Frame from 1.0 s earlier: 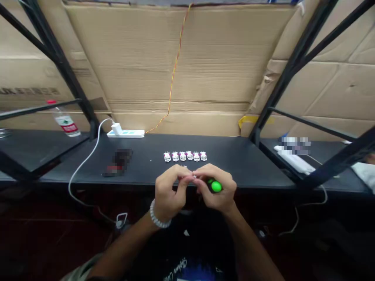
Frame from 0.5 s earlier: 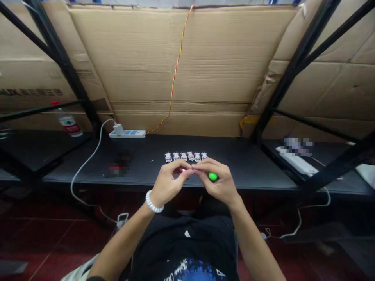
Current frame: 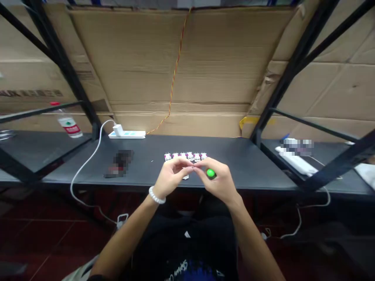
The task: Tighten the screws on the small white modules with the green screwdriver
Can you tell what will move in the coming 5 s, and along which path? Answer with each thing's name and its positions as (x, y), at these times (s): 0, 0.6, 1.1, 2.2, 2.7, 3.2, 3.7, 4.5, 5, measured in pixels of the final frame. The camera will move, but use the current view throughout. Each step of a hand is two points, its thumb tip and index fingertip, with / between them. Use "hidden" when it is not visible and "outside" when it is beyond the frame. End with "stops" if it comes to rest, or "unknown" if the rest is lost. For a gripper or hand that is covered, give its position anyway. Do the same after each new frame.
green and black screwdriver: (210, 173) (196, 174) (193, 176) (192, 176) (193, 177) (226, 161) (212, 158) stops
small white and purple module: (186, 176) (186, 176) (185, 175) (185, 173) (186, 173) (193, 176) stops
left hand: (196, 168)/(192, 167) (185, 170)/(186, 172) (184, 175)/(185, 176) (183, 174)/(184, 176) (184, 176)/(185, 177) (192, 179)/(193, 180) stops
right hand: (195, 169)/(194, 169) (189, 172)/(187, 173) (188, 175)/(185, 176) (188, 176)/(185, 177) (189, 177)/(185, 178) (222, 163)/(225, 144) (210, 156)/(217, 141) (208, 157)/(215, 142) (205, 159)/(216, 144)

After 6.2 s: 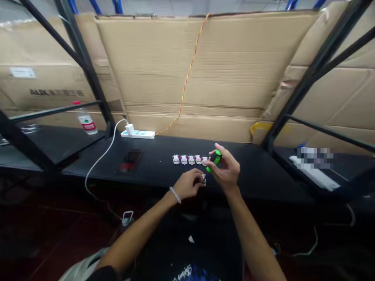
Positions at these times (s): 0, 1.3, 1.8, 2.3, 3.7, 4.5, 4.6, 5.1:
right hand: (206, 162)/(213, 146) (212, 159)/(212, 147) (213, 161)/(211, 147) (206, 160)/(210, 148) (206, 161)/(205, 147) (214, 157)/(211, 142) (211, 159)/(211, 145) (207, 157)/(202, 144)

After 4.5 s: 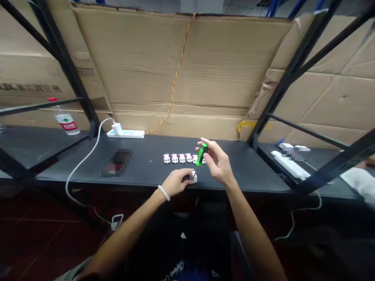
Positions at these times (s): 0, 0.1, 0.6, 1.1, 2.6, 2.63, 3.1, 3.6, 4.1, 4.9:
green and black screwdriver: (200, 157) (201, 159) (194, 158) (196, 158) (214, 161) (214, 161) (209, 161) stops
right hand: (203, 154)/(200, 140) (201, 156)/(200, 142) (197, 155)/(191, 142) (197, 153)/(192, 141) (220, 159)/(223, 147) (219, 159)/(222, 146) (215, 160)/(216, 147) (214, 161)/(216, 148) (214, 163)/(217, 150) (211, 163)/(215, 152)

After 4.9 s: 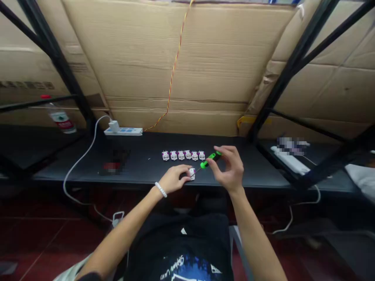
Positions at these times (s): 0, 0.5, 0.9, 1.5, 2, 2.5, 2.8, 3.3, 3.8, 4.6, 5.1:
green and black screwdriver: (208, 161) (204, 158) (200, 154) (197, 157) stops
right hand: (209, 160)/(213, 148) (204, 158)/(206, 145) (204, 152)/(201, 138) (202, 153)/(197, 139) (198, 152)/(193, 139) (191, 153)/(192, 139) (191, 152)/(193, 138) (192, 152)/(192, 139) (193, 153)/(192, 139) (193, 151)/(193, 137) (197, 150)/(191, 135)

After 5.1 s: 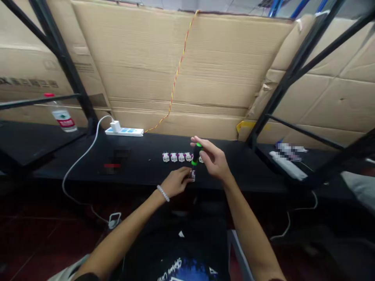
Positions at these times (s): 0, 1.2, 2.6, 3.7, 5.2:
right hand: (198, 152)/(193, 138) (198, 153)/(191, 141) (194, 157)/(191, 142) (195, 156)/(190, 140) (195, 158)/(188, 145)

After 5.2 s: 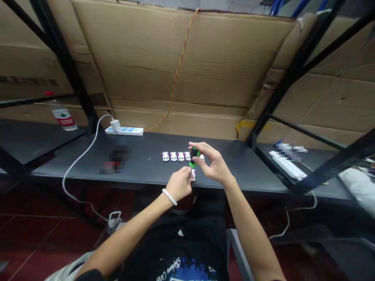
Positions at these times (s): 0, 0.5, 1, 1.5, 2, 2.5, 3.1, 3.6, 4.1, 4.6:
green and black screwdriver: (193, 158) (192, 159) (223, 158) (230, 158) (228, 160) (229, 160) (229, 160) (229, 160) (215, 159) (210, 160)
left hand: (190, 179)/(192, 179) (189, 179)/(192, 179) (185, 174)/(187, 174) (147, 157)/(149, 153) (150, 158)/(151, 160) (188, 173)/(191, 176) (192, 175)/(193, 179) (193, 177)/(193, 180) (194, 179)/(194, 181) (193, 181)/(194, 181)
right hand: (194, 158)/(188, 144) (191, 158)/(186, 146) (226, 155)/(232, 142) (234, 156)/(243, 142) (232, 158)/(239, 144) (232, 158)/(238, 145) (232, 159)/(238, 145) (231, 159)/(237, 144) (218, 158)/(224, 143) (212, 160)/(217, 145)

